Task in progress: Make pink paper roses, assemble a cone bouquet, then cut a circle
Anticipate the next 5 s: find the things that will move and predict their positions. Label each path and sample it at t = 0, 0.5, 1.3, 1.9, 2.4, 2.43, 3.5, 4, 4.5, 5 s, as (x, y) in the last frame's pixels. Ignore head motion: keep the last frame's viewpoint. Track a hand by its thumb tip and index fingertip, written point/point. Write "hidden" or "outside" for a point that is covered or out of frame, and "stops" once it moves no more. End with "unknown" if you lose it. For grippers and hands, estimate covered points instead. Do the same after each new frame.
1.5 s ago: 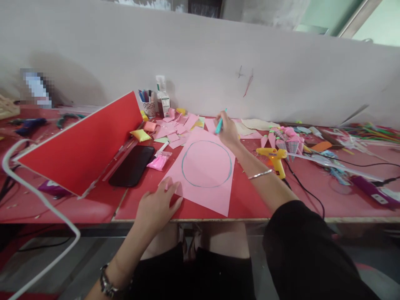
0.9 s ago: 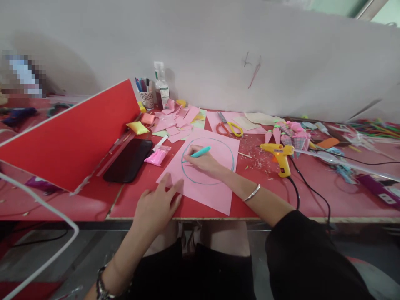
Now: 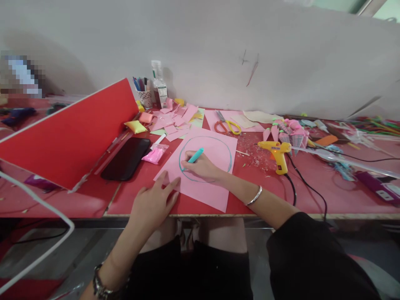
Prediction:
teal marker: (195, 157) (200, 163) (216, 165) (230, 162) (239, 156) (239, 155) (232, 127) (195, 142) (195, 140) (209, 130)
right hand: (181, 164)/(189, 166) (189, 171)/(195, 173) (206, 174)/(213, 175) (220, 172)/(227, 173) (229, 165)/(234, 167) (229, 164)/(235, 166) (219, 133)/(223, 136) (187, 141)/(190, 145) (188, 140)/(192, 144) (198, 126)/(203, 131)

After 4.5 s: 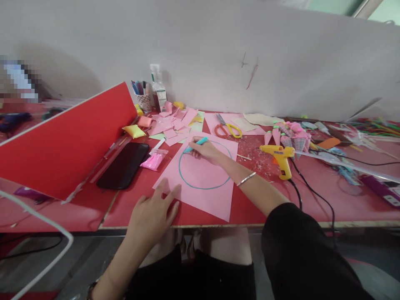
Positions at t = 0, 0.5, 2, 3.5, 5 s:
pink paper sheet with a drawn circle: (204, 169) (204, 169) (204, 177) (218, 181) (218, 181)
teal marker: (196, 145) (210, 134) (233, 216) (202, 157) (246, 142)
left hand: (173, 200)/(177, 187) (172, 200)/(178, 186) (171, 189)/(169, 177) (189, 197)/(188, 182) (165, 184)/(172, 163)
right hand: (188, 145)/(192, 148) (199, 130)/(204, 136) (223, 221)/(219, 216) (197, 155)/(200, 160) (239, 133)/(241, 141)

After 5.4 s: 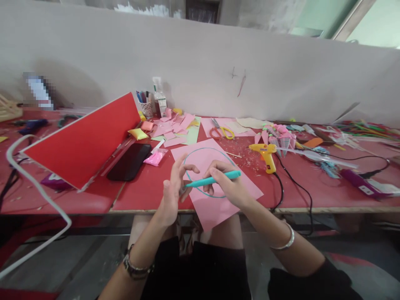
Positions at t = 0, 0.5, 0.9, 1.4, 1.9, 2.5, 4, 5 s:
pink paper sheet with a drawn circle: (211, 171) (211, 171) (211, 171) (211, 171) (211, 171) (213, 174) (170, 137) (148, 108)
teal marker: (212, 179) (220, 211) (219, 215) (229, 231) (238, 262) (157, 145) hidden hidden
scissors with red and yellow handles: (221, 131) (221, 131) (221, 131) (221, 131) (221, 131) (221, 131) (221, 129) (218, 114)
left hand: (166, 177)/(190, 151) (213, 224)/(211, 178) (206, 209)/(213, 192) (200, 209)/(208, 223) (214, 235)/(211, 249) (152, 153)/(157, 150) (172, 161)/(173, 160) (158, 137)/(160, 141)
right hand: (209, 169)/(207, 181) (207, 204)/(202, 213) (210, 204)/(206, 217) (221, 220)/(207, 235) (227, 248)/(209, 257) (207, 227)/(208, 201) (214, 135)/(221, 133) (211, 124)/(212, 125)

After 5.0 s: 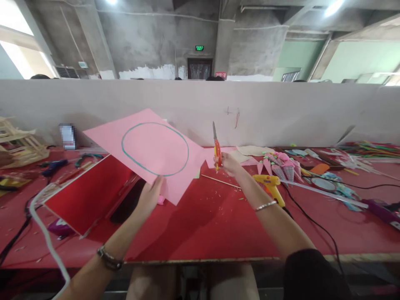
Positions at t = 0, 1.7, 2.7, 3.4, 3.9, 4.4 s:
pink paper sheet with a drawn circle: (155, 150) (137, 121) (156, 127) (159, 126) (161, 126) (171, 133)
scissors with red and yellow handles: (217, 150) (213, 180) (215, 179) (213, 180) (214, 179) (217, 179)
left hand: (162, 176)/(164, 180) (164, 157)/(166, 161) (171, 160)/(169, 169) unknown
right hand: (211, 158)/(212, 160) (207, 186)/(216, 188) (210, 181)/(220, 191) (206, 188)/(212, 190) (207, 187)/(212, 188) (214, 181)/(214, 190)

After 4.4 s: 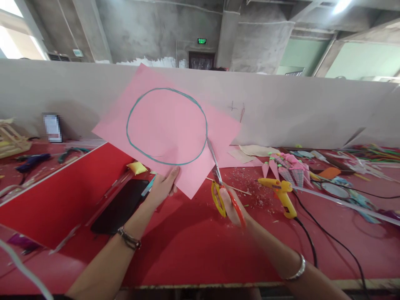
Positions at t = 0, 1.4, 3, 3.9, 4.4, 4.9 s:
pink paper sheet with a drawn circle: (167, 127) (174, 135) (183, 142) (186, 139) (179, 132) (181, 133)
scissors with red and yellow handles: (221, 184) (226, 185) (225, 180) (229, 178) stops
left hand: (181, 167)/(174, 184) (190, 178)/(181, 202) (182, 171)/(183, 171) (185, 172)/(188, 169) (174, 165)/(176, 169) unknown
right hand: (218, 186)/(217, 197) (223, 182)/(213, 196) (224, 179)/(222, 195) (229, 178)/(223, 192) (227, 178)/(222, 190) (230, 176)/(223, 188)

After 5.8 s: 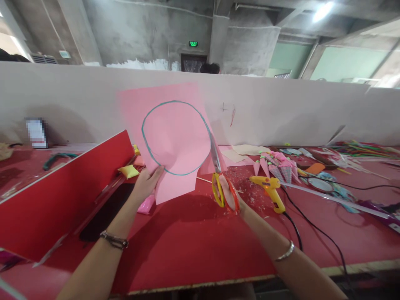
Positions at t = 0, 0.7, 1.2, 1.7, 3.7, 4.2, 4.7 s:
pink paper sheet with a drawn circle: (176, 137) (179, 142) (168, 139) (168, 136) (180, 147) (181, 150) (183, 148)
left hand: (166, 166)/(167, 165) (166, 167)/(167, 169) (159, 163)/(161, 162) (159, 164)/(160, 160) (168, 168)/(167, 171) stops
right hand: (219, 175)/(216, 188) (223, 172)/(217, 185) (223, 175)/(220, 184) (221, 176)/(218, 187) (224, 172)/(226, 186) unknown

